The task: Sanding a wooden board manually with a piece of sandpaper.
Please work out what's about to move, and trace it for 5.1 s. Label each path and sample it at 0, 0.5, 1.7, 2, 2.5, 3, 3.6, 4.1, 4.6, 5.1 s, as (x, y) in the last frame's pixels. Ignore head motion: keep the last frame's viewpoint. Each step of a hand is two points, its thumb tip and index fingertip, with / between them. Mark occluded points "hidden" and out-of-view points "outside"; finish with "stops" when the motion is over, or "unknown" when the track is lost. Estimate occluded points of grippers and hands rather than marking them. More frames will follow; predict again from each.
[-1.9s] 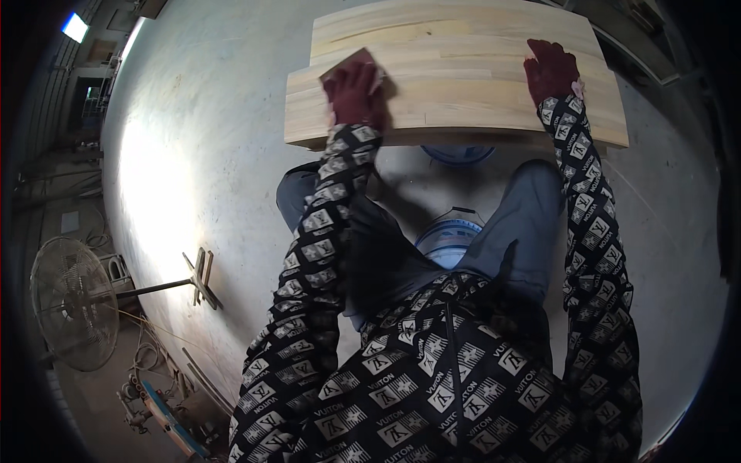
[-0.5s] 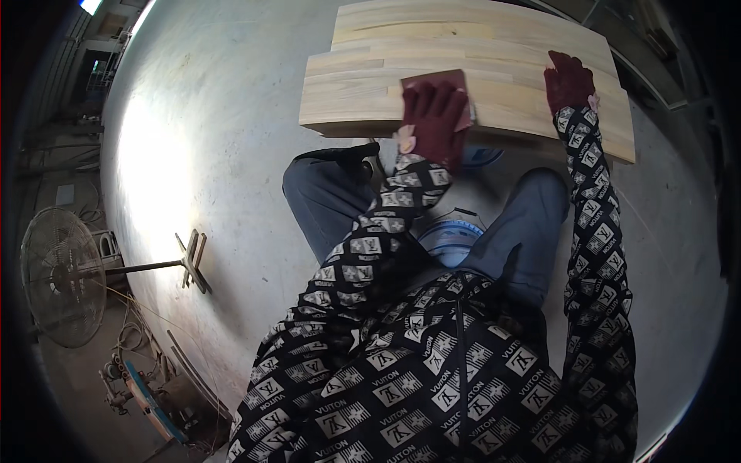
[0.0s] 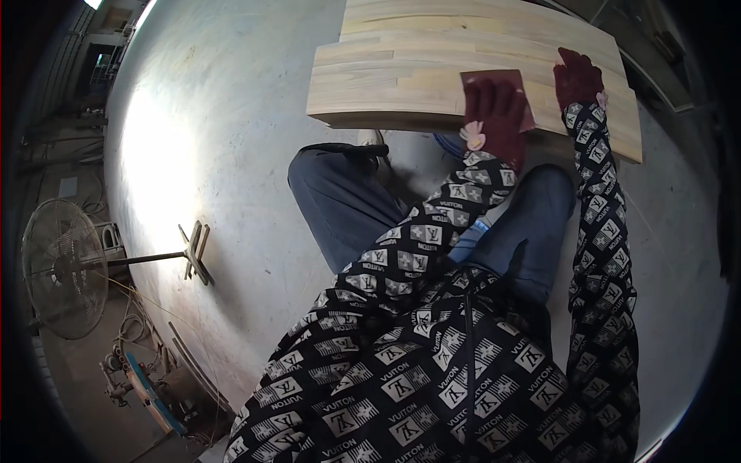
reddish-brown sandpaper: (497, 100) (323, 88) (419, 69) (342, 57) (363, 62) (521, 79) (465, 87) (321, 92) (459, 91) (505, 94)
left hand: (519, 131)/(519, 95) (352, 82)/(339, 71) (443, 90)/(444, 62) (378, 56)/(366, 45) (385, 71)/(378, 48) (537, 103)/(539, 76) (495, 105)/(483, 75) (346, 97)/(335, 77) (479, 119)/(481, 87) (529, 122)/(528, 90)

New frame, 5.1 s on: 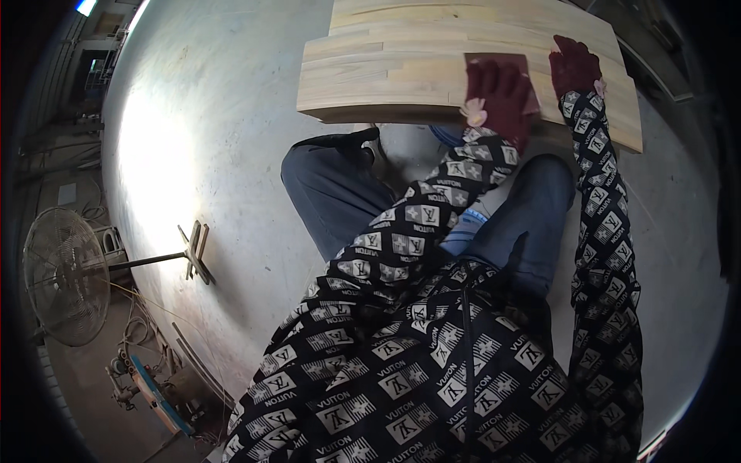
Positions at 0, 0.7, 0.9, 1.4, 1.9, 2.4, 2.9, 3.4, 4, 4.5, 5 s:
reddish-brown sandpaper: (500, 83) (462, 49) (498, 76) (422, 36) (317, 74) (505, 104) (431, 66) (311, 76) (368, 61) (506, 71) (348, 45)
left hand: (526, 112)/(524, 79) (490, 73)/(488, 47) (513, 110)/(523, 83) (447, 51)/(440, 27) (339, 74)/(327, 57) (519, 141)/(528, 108) (462, 86)/(448, 61) (336, 75)/(323, 59) (394, 78)/(388, 50) (521, 96)/(524, 66) (383, 55)/(371, 42)

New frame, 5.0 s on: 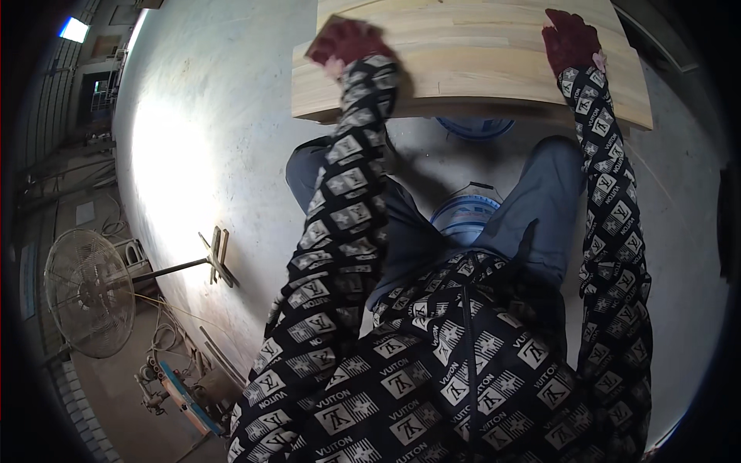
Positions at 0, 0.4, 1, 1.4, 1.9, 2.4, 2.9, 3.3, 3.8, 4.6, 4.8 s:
reddish-brown sandpaper: (340, 44) (456, 55) (521, 82) (316, 87) (508, 49) (554, 32) (497, 74) (477, 66) (427, 66) (407, 52) (533, 23)
left hand: (377, 49)/(364, 38) (478, 83)/(476, 51) (544, 121)/(549, 84) (345, 84)/(329, 69) (535, 85)/(514, 36) (384, 30)/(363, 8) (323, 55)/(301, 53) (322, 56)/(300, 53) (318, 54)/(296, 54) stops
right hand: (546, 26)/(548, 10) (546, 26)/(547, 9) (546, 24)/(547, 6) (547, 24)/(549, 8) (590, 59)/(536, 41) (572, 52)/(561, 22) (489, 108)/(472, 66) (476, 100)/(470, 60) (421, 100)/(414, 60) (414, 79)/(399, 53) (528, 48)/(522, 18)

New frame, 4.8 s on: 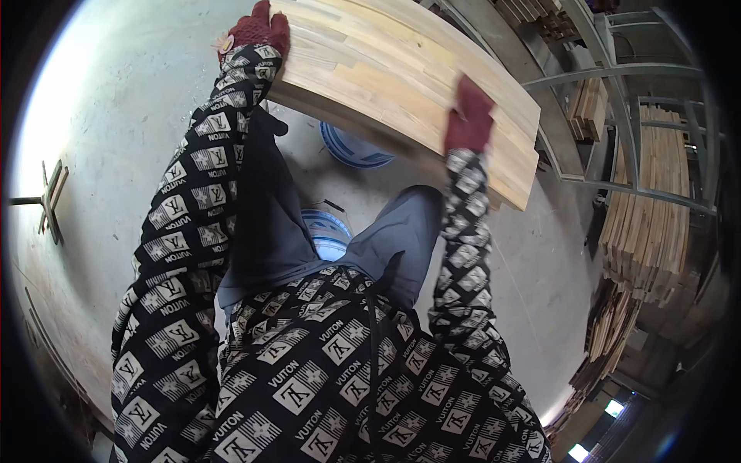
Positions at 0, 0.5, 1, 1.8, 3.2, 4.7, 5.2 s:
reddish-brown sandpaper: (474, 101) (368, 63) (500, 126) (488, 118) (510, 143) (502, 134) (373, 73)
right hand: (455, 115)/(467, 92) (344, 86)/(363, 57) (478, 125)/(491, 111) (470, 120)/(484, 106) (489, 137)/(506, 124) (483, 130)/(500, 115) (336, 86)/(361, 56)

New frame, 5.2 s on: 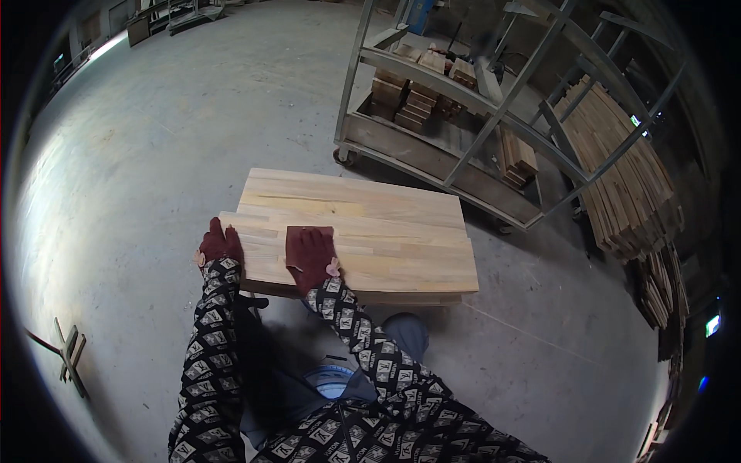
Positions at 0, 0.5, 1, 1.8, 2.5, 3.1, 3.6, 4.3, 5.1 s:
reddish-brown sandpaper: (310, 248) (406, 239) (437, 240) (460, 245) (441, 243) (326, 245) (412, 237) (439, 242) (442, 247)
right hand: (288, 267)/(296, 238) (386, 244)/(396, 226) (419, 247)/(423, 225) (442, 247)/(449, 228) (423, 249)/(428, 226) (313, 264)/(310, 240) (394, 244)/(401, 224) (419, 242)/(429, 228) (428, 250)/(438, 235)

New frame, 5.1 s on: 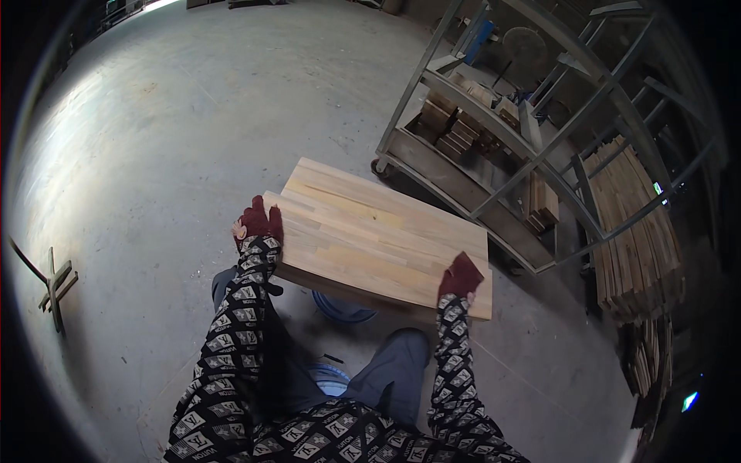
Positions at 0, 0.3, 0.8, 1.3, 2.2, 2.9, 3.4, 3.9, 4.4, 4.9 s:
reddish-brown sandpaper: (464, 273) (341, 256) (454, 275) (456, 284) (484, 286) (483, 290) (345, 265) (459, 281) (455, 284) (356, 262)
right hand: (450, 273)/(462, 261) (327, 278)/(330, 247) (435, 275)/(448, 261) (440, 292)/(447, 268) (471, 286)/(476, 268) (469, 295)/(476, 273) (333, 281)/(337, 259) (444, 283)/(458, 268) (434, 288)/(447, 270) (339, 282)/(347, 257)

